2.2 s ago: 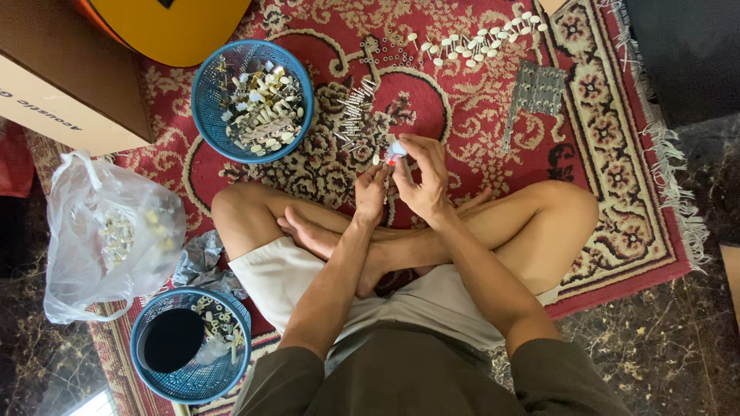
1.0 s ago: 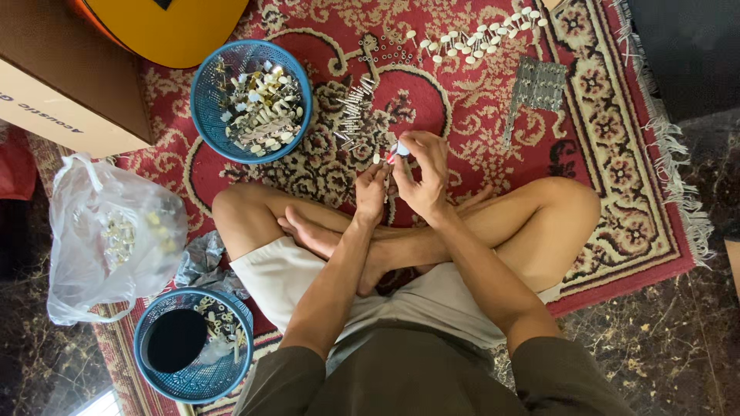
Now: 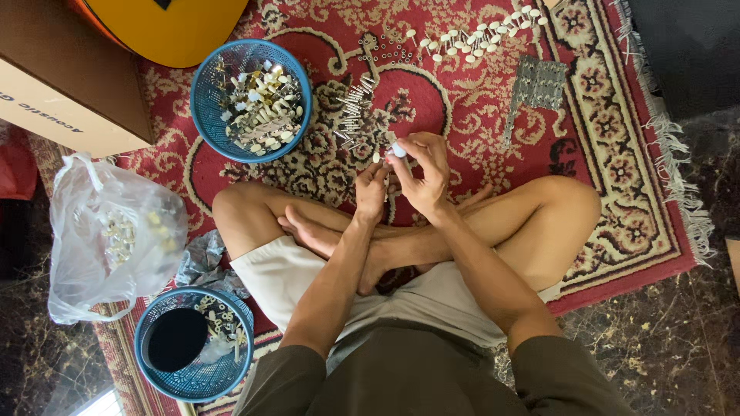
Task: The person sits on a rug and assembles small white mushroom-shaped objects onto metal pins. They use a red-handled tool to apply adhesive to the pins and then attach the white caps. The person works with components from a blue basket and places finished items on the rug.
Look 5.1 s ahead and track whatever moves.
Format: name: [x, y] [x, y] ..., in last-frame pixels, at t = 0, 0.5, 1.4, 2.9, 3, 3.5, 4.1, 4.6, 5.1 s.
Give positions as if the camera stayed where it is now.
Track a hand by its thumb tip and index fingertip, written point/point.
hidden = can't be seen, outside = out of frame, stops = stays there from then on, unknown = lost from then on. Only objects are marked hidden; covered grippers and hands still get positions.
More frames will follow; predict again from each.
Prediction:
flag-patterned screwdriver: [395, 153] [396, 152] [395, 153] [424, 140] [424, 140] [414, 142] [399, 151] [397, 151] [418, 155]
metal tuner base plate: [386, 180] [386, 180] [385, 179] [384, 175] [384, 176] [386, 177] [386, 179] [383, 178] [367, 171]
tuning key with cream knob: [377, 157] [376, 156] [375, 157] [373, 156] [373, 157] [377, 156] [376, 155] [373, 158] [356, 158]
left hand: [388, 165]/[390, 160] [387, 167]/[388, 161] [384, 168]/[386, 162] [383, 163]/[388, 155] [383, 163]/[388, 156] [387, 164]/[390, 157] [387, 163]/[387, 156] [383, 165]/[387, 164] [369, 162]/[374, 164]
right hand: [393, 155]/[397, 141] [391, 157]/[401, 139] [390, 158]/[400, 142] [445, 137]/[456, 116] [444, 137]/[455, 117] [430, 139]/[441, 118] [406, 152]/[409, 135] [405, 151]/[409, 134] [430, 141]/[434, 129]

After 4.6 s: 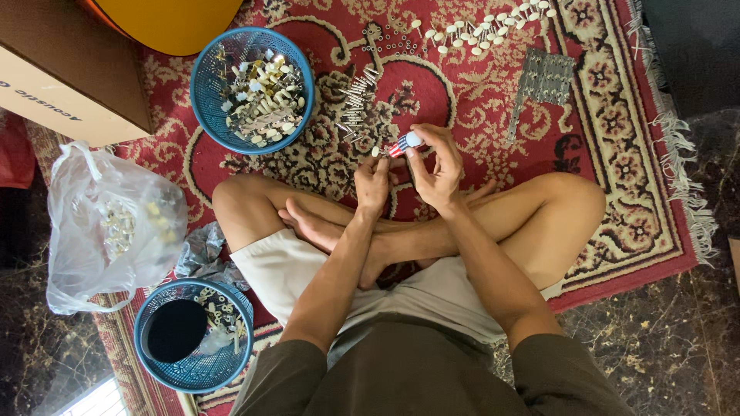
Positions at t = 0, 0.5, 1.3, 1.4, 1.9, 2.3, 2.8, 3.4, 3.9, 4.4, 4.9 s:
flag-patterned screwdriver: [401, 146] [421, 150] [407, 169] stops
metal tuner base plate: [385, 172] [369, 165] [352, 173] [352, 173] [370, 169] [377, 180] [382, 174] [370, 165] [380, 169] [383, 166] [391, 184]
tuning key with cream knob: [376, 151] [358, 152] [338, 165] [338, 165] [355, 159] [365, 156] [373, 154] [358, 153] [371, 153] [375, 152] [389, 160]
white tuner roller post: hidden [383, 150] [380, 154] [380, 155] [377, 157] [378, 160] [383, 159] [388, 105] hidden hidden hidden
left hand: [386, 159]/[390, 158] [372, 156]/[377, 158] [352, 166]/[355, 166] [352, 166]/[356, 166] [365, 165]/[372, 167] [369, 167]/[374, 158] [378, 168]/[386, 157] [364, 166]/[370, 156] [374, 169]/[383, 159] [378, 167]/[385, 161] [385, 173]/[395, 173]
right hand: [409, 146]/[414, 128] [433, 136]/[438, 123] [375, 148]/[378, 138] [368, 139]/[371, 132] [372, 161]/[369, 161] [377, 162]/[375, 163] [382, 160]/[384, 159] [392, 111]/[396, 111] [372, 13]/[375, 10] [390, 9]/[381, 10] [383, 166]/[381, 153]

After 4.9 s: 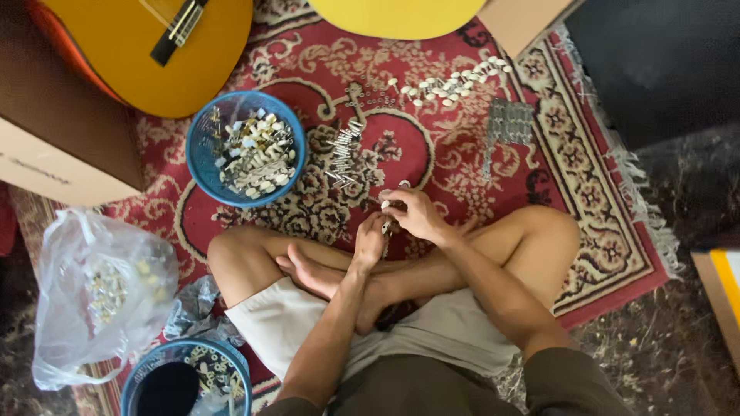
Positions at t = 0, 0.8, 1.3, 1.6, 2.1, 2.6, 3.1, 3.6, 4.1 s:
metal tuner base plate: [387, 226] [387, 221] [385, 212] [380, 216] [370, 211] [370, 227] [362, 216] [372, 206] [377, 209]
tuning key with cream knob: [385, 205] [390, 205] hidden hidden hidden hidden [407, 171] [436, 98] [426, 100]
left hand: [382, 216]/[390, 216] [390, 220]/[396, 232] [375, 209]/[369, 203] [364, 205]/[364, 201] [360, 201]/[364, 200] [367, 207]/[370, 207] [358, 208]/[368, 210] [371, 208]/[380, 211] [374, 206]/[384, 209]
right hand: [382, 210]/[379, 198] [385, 208]/[391, 207] [395, 202]/[391, 197] [388, 213]/[386, 209] [383, 210]/[384, 218] [378, 209]/[383, 211] [410, 172]/[410, 170] [433, 107]/[435, 107] [433, 107]/[434, 106]

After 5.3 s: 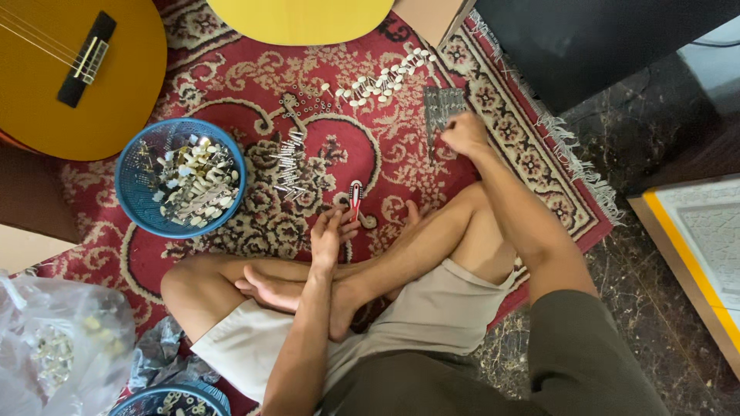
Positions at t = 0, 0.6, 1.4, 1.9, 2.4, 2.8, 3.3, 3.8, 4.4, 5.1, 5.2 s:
flag-patterned screwdriver: [355, 202] [355, 202] [355, 202] [355, 202] [355, 202] [355, 202] [355, 202] [359, 213] [386, 235] [444, 286] [436, 278]
metal tuner base plate: [446, 129] [441, 148] [445, 144] [431, 147] stops
three-knob guitar tuner assembly: hidden hidden hidden hidden [193, 194] [185, 197] [244, 233] [284, 266] [316, 319] [340, 349] [346, 354]
left hand: [339, 212]/[343, 208] [337, 211]/[343, 209] [335, 214]/[337, 211] [209, 193]/[197, 181] [204, 183]/[204, 183] [194, 186]/[205, 186] [234, 214]/[249, 216] [276, 248]/[291, 247] [293, 299]/[317, 296] [316, 321]/[352, 316] [323, 327]/[361, 319]
right hand: [446, 140]/[444, 138] [442, 151]/[440, 153] [444, 127]/[448, 129] [428, 139]/[432, 136] [424, 141]/[427, 139] [421, 140]/[423, 140] [384, 198]/[362, 175] [371, 218]/[357, 210] [384, 248]/[383, 235] [446, 301]/[436, 279] [437, 297]/[422, 274]

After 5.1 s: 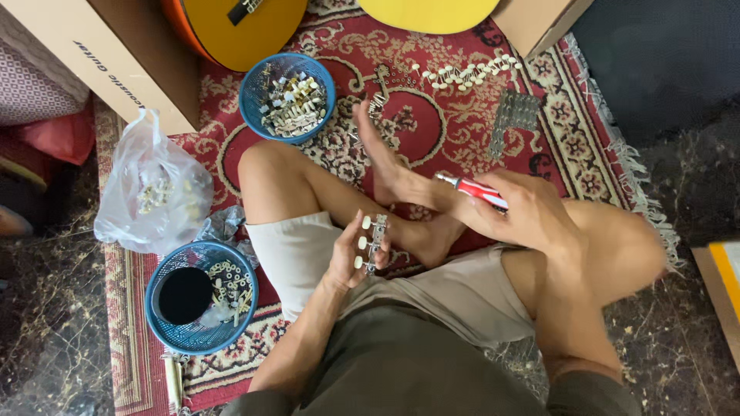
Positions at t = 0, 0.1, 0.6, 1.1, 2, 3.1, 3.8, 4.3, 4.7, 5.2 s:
flag-patterned screwdriver: [478, 192] [473, 180] [430, 139] [417, 137] [403, 145] [401, 141] [402, 157] [399, 152] stops
three-knob guitar tuner assembly: [371, 244] [375, 246] [370, 200] [366, 128] [370, 138] [373, 144] stops
left hand: [360, 211]/[389, 223] [365, 213]/[396, 225] [362, 163]/[388, 175] [371, 106]/[376, 115] [378, 118]/[378, 129] [381, 126]/[378, 139] stops
right hand: [476, 201]/[473, 181] [469, 193]/[463, 169] [430, 136]/[425, 130] [417, 133]/[413, 125] [404, 141]/[397, 133] [397, 145]/[392, 129] [396, 150]/[393, 144] [395, 144]/[398, 162] [399, 146]/[400, 151] [401, 145]/[402, 153]

